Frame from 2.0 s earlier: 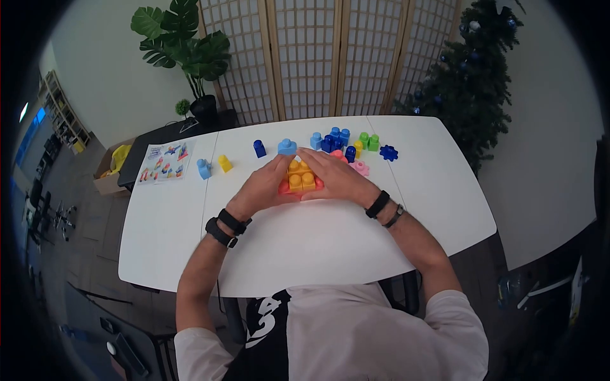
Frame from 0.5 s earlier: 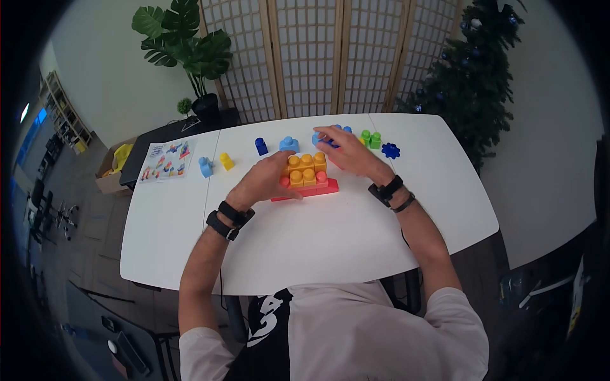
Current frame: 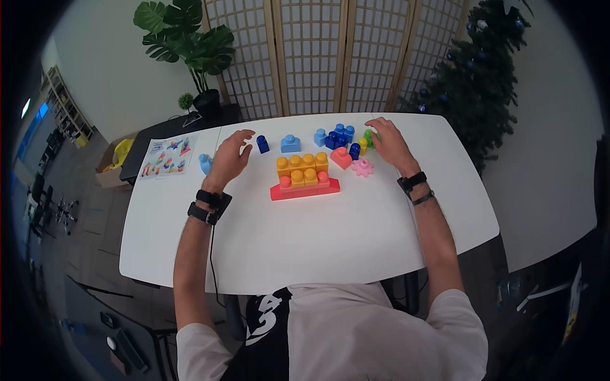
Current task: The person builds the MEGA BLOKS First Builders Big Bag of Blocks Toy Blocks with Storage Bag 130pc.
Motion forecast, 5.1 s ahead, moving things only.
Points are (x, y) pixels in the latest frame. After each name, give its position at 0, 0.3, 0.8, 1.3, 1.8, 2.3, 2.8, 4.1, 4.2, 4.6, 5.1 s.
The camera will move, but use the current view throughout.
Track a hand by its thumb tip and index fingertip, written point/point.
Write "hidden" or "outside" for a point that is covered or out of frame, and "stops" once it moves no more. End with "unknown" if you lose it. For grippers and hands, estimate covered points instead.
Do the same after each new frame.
yellow single-stud block: (227, 159) (227, 159) (236, 154) (279, 156) (282, 160) stops
yellow single-stud block: (362, 146) (362, 146) (363, 144) (366, 145) (339, 134) (321, 153) stops
green single-stud block: (368, 137) (368, 137) (368, 137) (368, 137) (368, 137) (368, 137) (368, 137) (368, 137) (368, 137) (368, 136) (318, 123)
green single-stud block: (378, 141) (378, 141) (378, 141) (378, 141) (378, 141) (378, 141) (378, 141) (378, 141) (378, 141) (379, 138) (338, 121)
left hand: (251, 145)/(254, 133) (222, 144)/(222, 136) (234, 151)/(233, 143) (276, 150)/(279, 139) (281, 157)/(284, 146) (281, 157)/(284, 146) (280, 157)/(284, 146) (280, 157)/(280, 147) (280, 157)/(282, 146) (280, 157)/(283, 145) (291, 148)/(288, 116)
right hand: (375, 132)/(367, 122) (370, 136)/(365, 129) (364, 142)/(363, 138) (364, 143)/(366, 136) (345, 130)/(348, 124) (323, 155)/(324, 143) (323, 161)/(317, 146) (345, 134)/(346, 118) (365, 136)/(368, 119) (372, 139)/(375, 128) (328, 127)/(329, 110)

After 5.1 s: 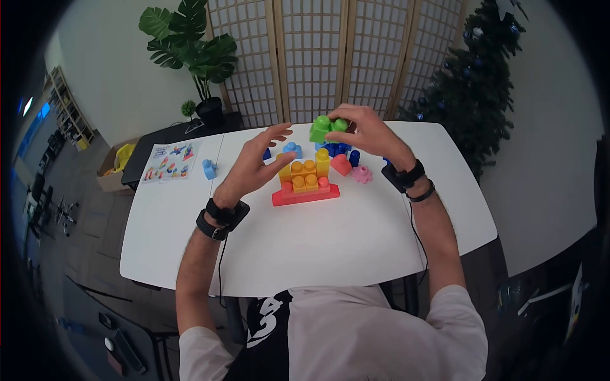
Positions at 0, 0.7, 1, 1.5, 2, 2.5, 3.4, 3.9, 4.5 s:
green single-stud block: (320, 129) (298, 141) (303, 137) (244, 165) (246, 176) (246, 176) hidden hidden (245, 175)
green single-stud block: (338, 128) (314, 139) (319, 134) (372, 140) (375, 148) (379, 156) stops
dark blue single-stud block: (267, 153) (267, 153) (267, 153) (267, 153) (267, 148) (272, 128) (297, 161) stops
dark blue single-stud block: (355, 158) (355, 158) (355, 158) (355, 158) (355, 157) (351, 125) (310, 160) stops
left hand: (293, 154)/(291, 123) (297, 153)/(293, 132) (299, 152)/(294, 127) (242, 171)/(236, 158) (262, 157)/(255, 138) (268, 135)/(265, 121) (296, 170)/(294, 154) (293, 162)/(291, 131) (249, 178)/(247, 163)
right hand: (329, 134)/(329, 118) (306, 150)/(307, 132) (308, 145)/(310, 128) (365, 143)/(369, 135) (358, 157)/(355, 144) (351, 130)/(350, 117) (311, 167)/(307, 153) (326, 128)/(323, 122) (378, 157)/(377, 142)

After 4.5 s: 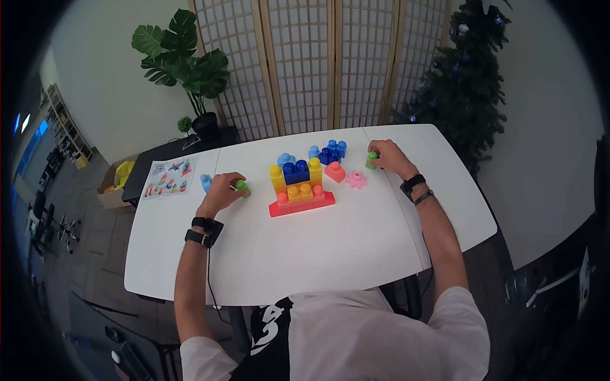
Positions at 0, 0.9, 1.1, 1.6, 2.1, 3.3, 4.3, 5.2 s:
red and orange block base assembly: (300, 193) (300, 193) (300, 193) (300, 194) (299, 192) (301, 194) (301, 195) (282, 196)
yellow single-stud block: (277, 176) (277, 176) (277, 176) (278, 184) (278, 182) (280, 181) (282, 184) (260, 186)
yellow single-stud block: (315, 169) (315, 169) (315, 169) (315, 176) (316, 175) (318, 175) (317, 180) (298, 179)
green single-stud block: (242, 188) (275, 164) (274, 164) (275, 165) (276, 165) (275, 163) (276, 165) (255, 168)
green single-stud block: (372, 160) (313, 158) (313, 157) (314, 158) (315, 158) (318, 165) hidden (295, 162)
dark blue single-stud block: (290, 173) (290, 173) (290, 173) (290, 174) (290, 174) (292, 176) (293, 180) (272, 183)
dark blue single-stud block: (302, 171) (302, 171) (302, 171) (303, 171) (303, 171) (304, 174) (305, 178) (284, 180)
dark blue two-stud block: (328, 156) hidden hidden hidden (330, 155) (296, 151) (296, 164) (274, 165)
left hand: (246, 191)/(243, 176) (277, 172)/(276, 156) (279, 174)/(277, 158) (280, 175)/(279, 159) (281, 179)/(282, 162) (292, 157)/(290, 134) (292, 167)/(287, 156) (271, 177)/(266, 162)
right hand: (371, 162)/(369, 148) (314, 165)/(310, 151) (314, 166)/(310, 152) (314, 176)/(308, 158) (330, 157)/(336, 148) (295, 157)/(293, 140) (301, 176)/(304, 156) (337, 149)/(340, 128)

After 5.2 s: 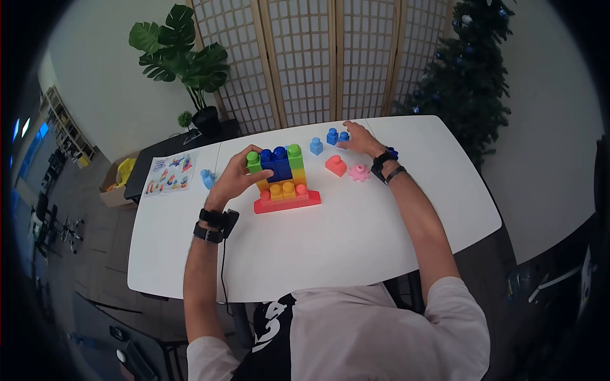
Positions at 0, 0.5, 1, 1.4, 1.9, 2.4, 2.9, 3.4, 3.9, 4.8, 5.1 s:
red and orange block base assembly: (283, 191) (286, 187) (287, 186) (295, 187) (295, 186) (296, 188) (296, 188) (299, 192) (276, 187) (298, 196) (300, 191)
yellow single-stud block: (260, 181) (263, 176) (265, 176) (274, 176) (273, 175) (274, 177) (274, 179) (278, 186) (255, 178) (277, 187) (279, 182)
yellow single-stud block: (298, 173) (301, 169) (303, 168) (312, 169) (311, 169) (312, 169) (312, 170) (315, 174) (290, 169) (315, 179) (318, 172)
green single-stud block: (254, 163) (258, 157) (260, 158) (268, 157) (268, 156) (269, 157) (270, 159) (272, 163) (248, 158) (271, 167) (274, 162)
green single-stud block: (295, 156) (299, 152) (301, 151) (311, 152) (310, 153) (309, 147) (309, 152) (311, 153) (287, 152) (314, 162) (316, 155)
dark blue single-stud block: (273, 178) (275, 172) (279, 172) (286, 172) (286, 171) (287, 172) (287, 174) (291, 178) (265, 174) (289, 183) (290, 177)
dark blue single-stud block: (285, 174) (289, 170) (290, 169) (299, 170) (300, 169) (299, 170) (300, 170) (303, 174) (278, 170) (303, 180) (304, 173)
dark blue two-stud block: (274, 159) (279, 155) (282, 154) (294, 158) (295, 159) (294, 161) (294, 166) (281, 164) (268, 162) (294, 171) (296, 164)
medium blue single-stud block: (333, 136) (333, 136) (314, 117) (276, 139) (278, 144) (280, 144) (280, 146) (283, 149) (256, 146) (283, 155) (285, 148)
medium blue single-stud block: (344, 137) (346, 132) (326, 115) (291, 129) (290, 131) (293, 142) (295, 143) (298, 146) (270, 144) (298, 153) (300, 145)
left hand: (272, 172)/(266, 157) (276, 166)/(270, 152) (277, 166)/(270, 151) (287, 156)/(282, 132) (284, 156)/(282, 144) (286, 157)/(281, 143) (288, 163)/(283, 145) (292, 172)/(285, 149) (268, 169)/(261, 144) (289, 178)/(285, 152) (293, 172)/(284, 151)
right hand: (339, 142)/(342, 120) (337, 134)/(336, 118) (317, 119)/(315, 106) (284, 144)/(273, 125) (286, 145)/(283, 126) (285, 155)/(287, 135) (287, 159)/(290, 134) (289, 165)/(293, 140) (322, 124)/(322, 115) (289, 152)/(285, 145) (290, 115)/(287, 100)

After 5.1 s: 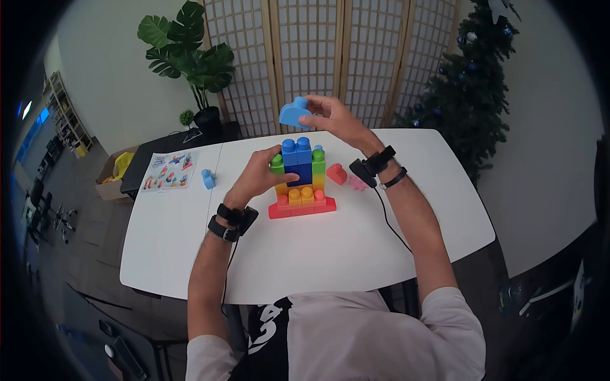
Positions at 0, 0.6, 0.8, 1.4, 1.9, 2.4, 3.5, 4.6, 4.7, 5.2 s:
red and orange block base assembly: (301, 196) (305, 195) (305, 197) (304, 196) (304, 197) (303, 197) (297, 178) stops
yellow single-stud block: (281, 186) (282, 182) (281, 183) (283, 184) (283, 184) (284, 189) (274, 162) hidden hidden hidden
yellow single-stud block: (319, 178) (323, 180) (323, 179) (322, 180) (322, 181) (322, 180) (310, 156) stops
green single-stud block: (277, 166) (281, 167) (280, 167) (279, 165) (279, 165) (280, 168) (272, 145) stops
green single-stud block: (318, 162) (322, 167) (321, 163) (321, 164) (322, 164) (321, 163) (309, 140) stops
dark blue single-stud block: (293, 182) (296, 181) (296, 182) (296, 182) (296, 182) (296, 181) (287, 157) stops
dark blue single-stud block: (306, 179) (309, 179) (311, 181) (309, 181) (309, 181) (309, 181) (298, 157) stops
dark blue two-stud block: (298, 170) (302, 170) (302, 172) (302, 172) (302, 172) (301, 172) (291, 148) stops
medium blue single-stud block: (290, 152) (295, 161) (294, 163) (294, 163) (294, 162) (293, 162) (284, 139) stops
medium blue single-stud block: (304, 150) (308, 161) (308, 160) (308, 160) (308, 161) (308, 160) (296, 137) stops
wide rounded light blue block: (295, 113) (298, 140) (298, 143) (300, 144) (299, 146) (300, 146) (288, 123) stops
light blue single-stud block: (318, 148) (318, 148) (318, 148) (316, 127) (298, 124) (298, 124) (286, 103) stops
light blue block with peg: (209, 179) (209, 179) (209, 179) (209, 179) (209, 179) (209, 179) (209, 179) (284, 171) stops
left hand: (296, 177)/(288, 156) (296, 150)/(293, 138) (296, 152)/(293, 141) (296, 157)/(293, 143) (296, 158)/(293, 143) (295, 172)/(292, 156) (214, 172)/(201, 158) (279, 170)/(279, 160) stops
right hand: (299, 120)/(295, 105) (301, 152)/(298, 135) (309, 135)/(302, 127) (312, 132)/(313, 120) (298, 136)/(294, 116) (334, 126)/(329, 118) (380, 173)/(376, 161) (342, 169)/(338, 164) stops

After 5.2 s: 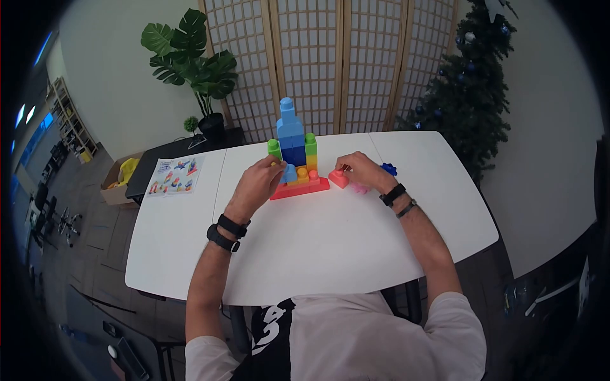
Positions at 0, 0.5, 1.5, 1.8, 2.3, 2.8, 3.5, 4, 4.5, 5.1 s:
red and orange block base assembly: (299, 181) (299, 181) (299, 181) (298, 183) (292, 192) (289, 199) (306, 191) stops
yellow single-stud block: hidden hidden hidden (274, 163) (279, 167) (282, 171) stops
green single-stud block: (274, 149) (274, 149) (274, 149) (272, 150) (277, 153) (280, 157) stops
coral pink rounded block: (339, 178) (317, 162) (307, 169) (306, 166) (311, 165) stops
dark blue gear piece: (389, 170) (389, 170) (389, 170) (387, 171) (307, 183) (294, 185) (299, 184) stops
pink gear piece: (360, 188) (360, 188) (360, 188) (360, 188) (360, 188) (360, 188) (340, 181) (325, 177) (319, 176) (320, 175)
left hand: (281, 171)/(284, 165) (282, 169)/(283, 166) (277, 172)/(275, 162) (272, 188)/(260, 156) (291, 191)/(288, 162) (293, 194)/(290, 171) stops
right hand: (344, 171)/(340, 167) (320, 155)/(322, 148) (379, 161)/(371, 156) (392, 170)/(385, 164) (310, 190)/(318, 181) (301, 194)/(305, 188) (344, 177)/(352, 180) (330, 183)/(332, 175) (325, 184)/(325, 180) (323, 182)/(321, 173)

